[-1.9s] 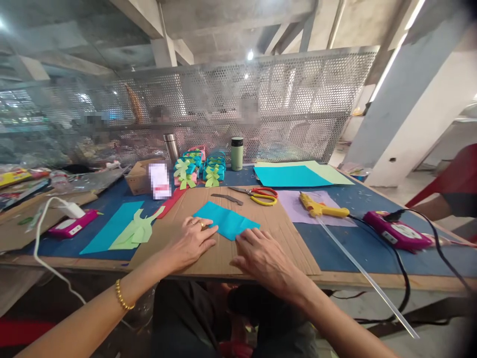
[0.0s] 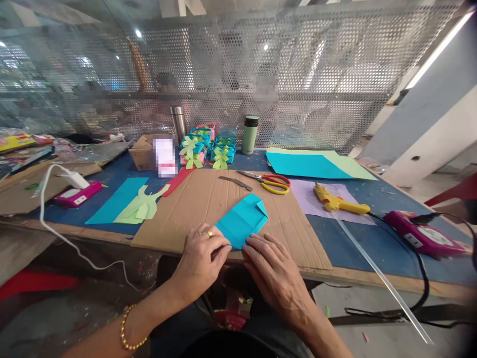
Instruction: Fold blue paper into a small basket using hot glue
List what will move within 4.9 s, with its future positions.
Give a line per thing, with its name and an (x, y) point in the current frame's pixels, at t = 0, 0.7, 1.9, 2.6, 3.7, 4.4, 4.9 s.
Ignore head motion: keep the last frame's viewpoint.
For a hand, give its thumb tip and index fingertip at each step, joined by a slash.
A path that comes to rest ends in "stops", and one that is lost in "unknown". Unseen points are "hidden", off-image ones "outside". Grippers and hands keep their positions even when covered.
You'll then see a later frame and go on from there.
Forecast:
left hand: (229, 245)/(230, 252) (227, 234)/(227, 240) (228, 235)/(225, 243) (235, 259)/(226, 235) (234, 253)/(228, 234) (238, 258)/(238, 241) (244, 264)/(236, 244)

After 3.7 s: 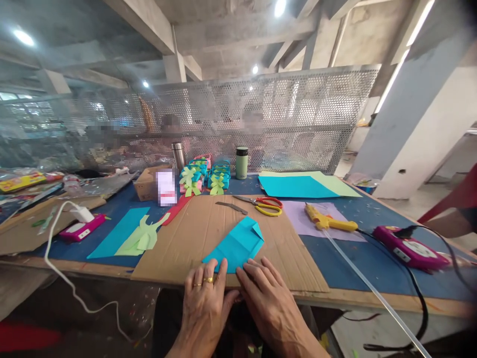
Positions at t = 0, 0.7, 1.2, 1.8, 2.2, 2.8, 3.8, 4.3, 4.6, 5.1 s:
left hand: (231, 281)/(225, 260) (237, 286)/(235, 267) (243, 292)/(234, 270) (239, 290)/(233, 268) (241, 298)/(233, 268) (220, 291)/(222, 258) (221, 267)/(217, 263) (218, 269)/(214, 264) (216, 269)/(213, 265) (212, 265)/(208, 259)
right hand: (245, 289)/(236, 271) (247, 286)/(237, 270) (246, 289)/(237, 270) (244, 289)/(235, 272) (240, 287)/(233, 275) (224, 286)/(220, 274) (234, 287)/(223, 272) (232, 285)/(223, 274) (233, 285)/(222, 273) (224, 280)/(228, 287)

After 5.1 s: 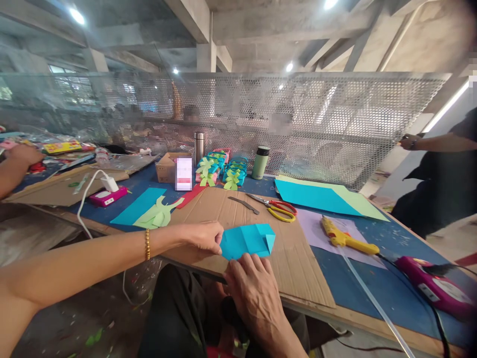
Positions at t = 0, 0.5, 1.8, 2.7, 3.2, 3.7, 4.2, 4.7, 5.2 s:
left hand: (219, 254)/(216, 248) (220, 252)/(217, 247) (209, 243)/(210, 241) (221, 252)/(212, 241) (209, 247)/(208, 242) (219, 253)/(213, 242) (208, 240)/(211, 241) (217, 274)/(219, 248) (237, 307)/(236, 254)
right hand: (229, 271)/(232, 278) (216, 275)/(226, 247) (215, 273)/(226, 245) (217, 271)/(227, 247) (217, 271)/(227, 247) (216, 274)/(226, 246) (215, 274)/(227, 246) (217, 271)/(227, 246) (227, 270)/(233, 265)

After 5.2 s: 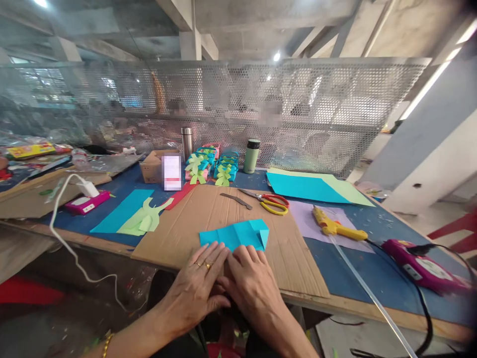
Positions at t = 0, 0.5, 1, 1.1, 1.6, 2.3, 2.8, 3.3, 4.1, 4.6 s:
creased blue paper sheet: (234, 237) (235, 240) (239, 242) (239, 240) (240, 241) (239, 242) (238, 243) (237, 235) (252, 216) (240, 200)
left hand: (234, 308)/(230, 253) (232, 298)/(229, 253) (228, 277)/(223, 244) (227, 275)/(224, 243) (230, 287)/(224, 241) (234, 289)/(227, 237) (228, 287)/(223, 235) (233, 266)/(222, 229) (249, 194)/(247, 202) (235, 183)/(233, 201)
right hand: (222, 270)/(228, 264) (248, 263)/(256, 240) (250, 267)/(260, 267) (249, 268)/(258, 267) (244, 278)/(256, 247) (236, 293)/(255, 247) (241, 293)/(256, 245) (242, 243)/(247, 230) (248, 200)/(259, 205) (240, 198)/(250, 201)

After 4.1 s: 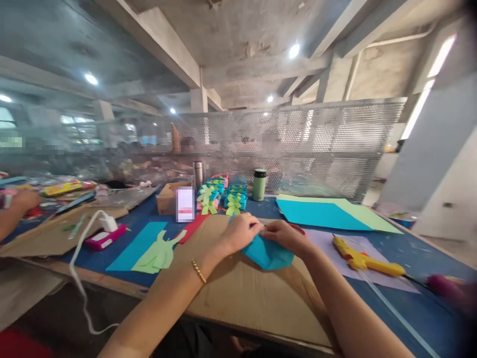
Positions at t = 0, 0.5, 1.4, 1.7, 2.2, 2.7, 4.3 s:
creased blue paper sheet: (266, 251) (252, 234) (258, 229) (258, 227) (257, 230) (257, 230) (245, 281)
left hand: (260, 227)/(259, 236) (245, 216)/(244, 235) (240, 211)/(230, 224) (240, 212)/(226, 225) (236, 210)/(229, 222) (236, 211)/(233, 216) (244, 231)/(243, 230)
right hand: (260, 233)/(271, 239) (251, 231)/(262, 235) (280, 213)/(283, 223) (280, 215)/(283, 224) (285, 214)/(288, 224) (284, 212)/(288, 224) (282, 208)/(276, 215)

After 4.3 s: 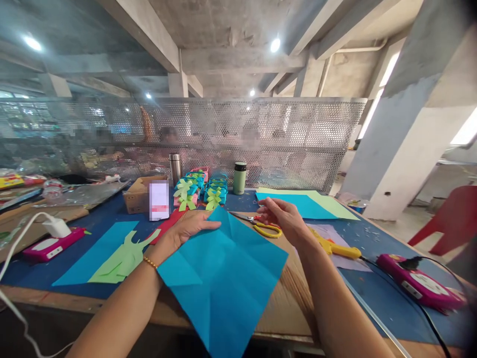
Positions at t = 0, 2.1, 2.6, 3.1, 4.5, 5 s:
creased blue paper sheet: (222, 276) (230, 258) (232, 260) (231, 263) (245, 270) (248, 272)
left hand: (222, 225)/(221, 224) (215, 234)/(219, 224) (216, 242)/(221, 228) (215, 240)/(221, 229) (234, 242)/(239, 237) (235, 241)/(239, 234)
right hand: (261, 199)/(256, 206) (245, 229)/(246, 233) (232, 228)/(234, 235) (231, 247)/(217, 248) (239, 234)/(236, 241) (236, 235)/(238, 244)

